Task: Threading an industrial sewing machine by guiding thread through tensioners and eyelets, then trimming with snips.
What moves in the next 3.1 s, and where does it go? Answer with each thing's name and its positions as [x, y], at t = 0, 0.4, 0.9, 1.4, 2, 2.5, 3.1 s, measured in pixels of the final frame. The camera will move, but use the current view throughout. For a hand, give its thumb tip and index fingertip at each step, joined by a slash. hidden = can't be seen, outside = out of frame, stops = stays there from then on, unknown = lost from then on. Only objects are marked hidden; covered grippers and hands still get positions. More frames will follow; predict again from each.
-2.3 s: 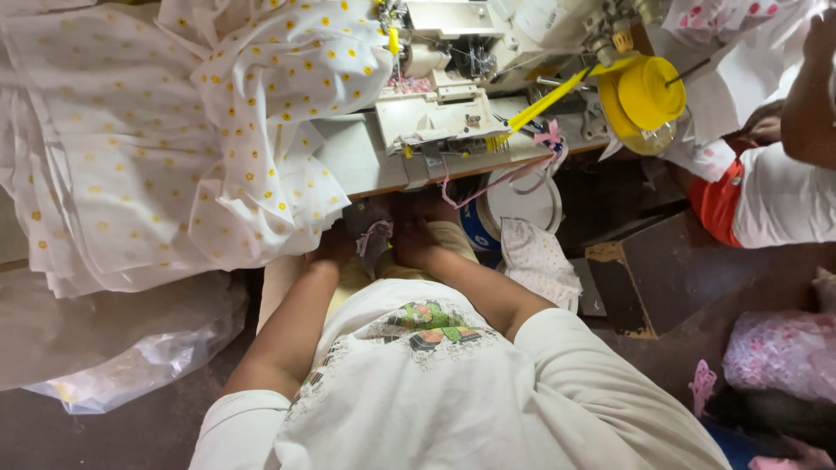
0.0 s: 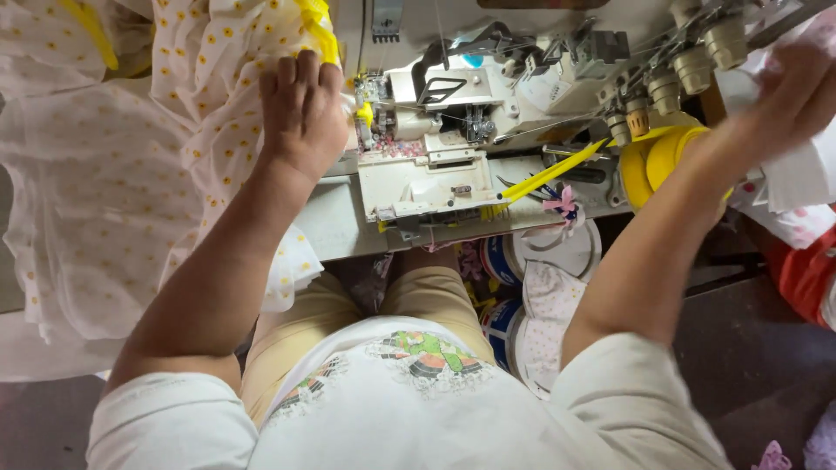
white yellow-dotted garment with yellow trim: [242, 91] [227, 104] [250, 105] [236, 116] [235, 136] [254, 157] [279, 173]
hinged sewing machine cover with binder attachment: [428, 189] [428, 189] [437, 187] [431, 137] stops
metal tweezers: [517, 189] [517, 189] [517, 189] [517, 189] [517, 189] [517, 189] [458, 211]
left hand: [323, 104]/[323, 89] [273, 92]/[260, 62] [305, 184]/[293, 191] [278, 127]/[305, 96] [203, 115]/[211, 104] [214, 136]/[216, 125] [232, 162]/[241, 148]
right hand: [797, 49]/[787, 44] [438, 261]/[422, 258] [457, 208]/[449, 221] [459, 131]/[437, 145] [416, 208]/[418, 219] [552, 209]/[546, 199] [468, 216]/[474, 205]

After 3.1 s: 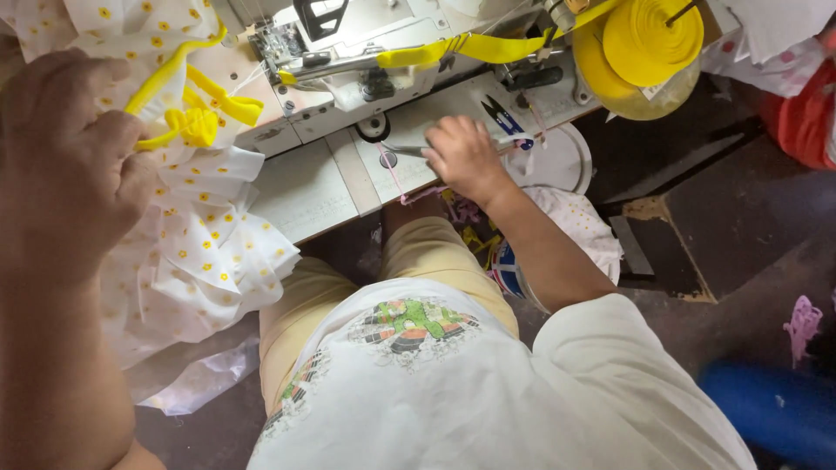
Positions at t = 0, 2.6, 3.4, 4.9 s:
white yellow-dotted garment with yellow trim: [183, 157] [180, 169] [153, 161] [155, 153]
black-bladed thread snips: [502, 119] [502, 119] [512, 105] [240, 168]
left hand: [124, 158]/[128, 140] [146, 143]/[143, 133] [128, 165]/[123, 160] [136, 188]/[131, 197]
right hand: [422, 153]/[425, 140] [531, 89]/[534, 78] [518, 138]/[517, 118] [253, 172]/[264, 166]

